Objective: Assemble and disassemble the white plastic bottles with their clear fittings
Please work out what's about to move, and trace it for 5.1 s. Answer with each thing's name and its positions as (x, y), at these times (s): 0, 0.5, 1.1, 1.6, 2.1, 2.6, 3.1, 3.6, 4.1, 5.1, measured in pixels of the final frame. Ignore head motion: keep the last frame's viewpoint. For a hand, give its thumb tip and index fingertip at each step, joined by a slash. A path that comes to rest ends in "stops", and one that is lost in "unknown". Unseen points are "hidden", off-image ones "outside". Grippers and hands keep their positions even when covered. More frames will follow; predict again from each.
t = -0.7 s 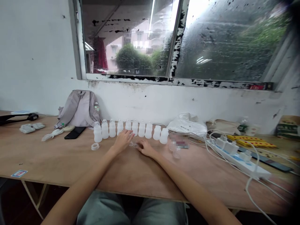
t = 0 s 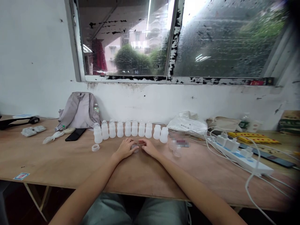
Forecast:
white plastic bottle: (157, 132) (157, 132) (157, 132) (158, 132) (158, 131) (153, 141) (148, 137) (149, 137) (150, 139) (151, 141)
white screw collar ring: (135, 148) (138, 142) (143, 140) (161, 124) (157, 127) (153, 129) (154, 134) (155, 135) (155, 138) (156, 139)
clear bottle nipple: (140, 146) (139, 142) (144, 139) (147, 135) (151, 130) (154, 126) (157, 133) (158, 133) (158, 136) (159, 137)
left hand: (138, 147)/(137, 146) (137, 141)/(138, 141) (139, 148)/(143, 141) (154, 130)/(154, 125) (159, 128)/(160, 128) (157, 138)/(150, 132) (151, 142)/(146, 134) (151, 143)/(148, 135) (152, 145)/(150, 137) (153, 146)/(151, 136)
right hand: (143, 148)/(138, 142) (140, 143)/(140, 143) (145, 141)/(144, 139) (163, 125)/(165, 120) (172, 123)/(170, 120) (157, 130)/(156, 127) (156, 131)/(156, 131) (157, 133)/(156, 133) (157, 133)/(158, 136) (170, 139)/(171, 139)

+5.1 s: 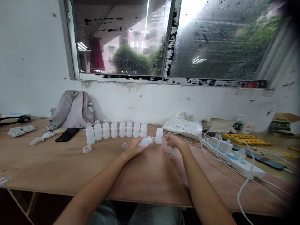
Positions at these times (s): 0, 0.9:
clear bottle cap: (166, 148) (155, 136)
right hand: (165, 141)/(166, 141) (153, 135)/(153, 135)

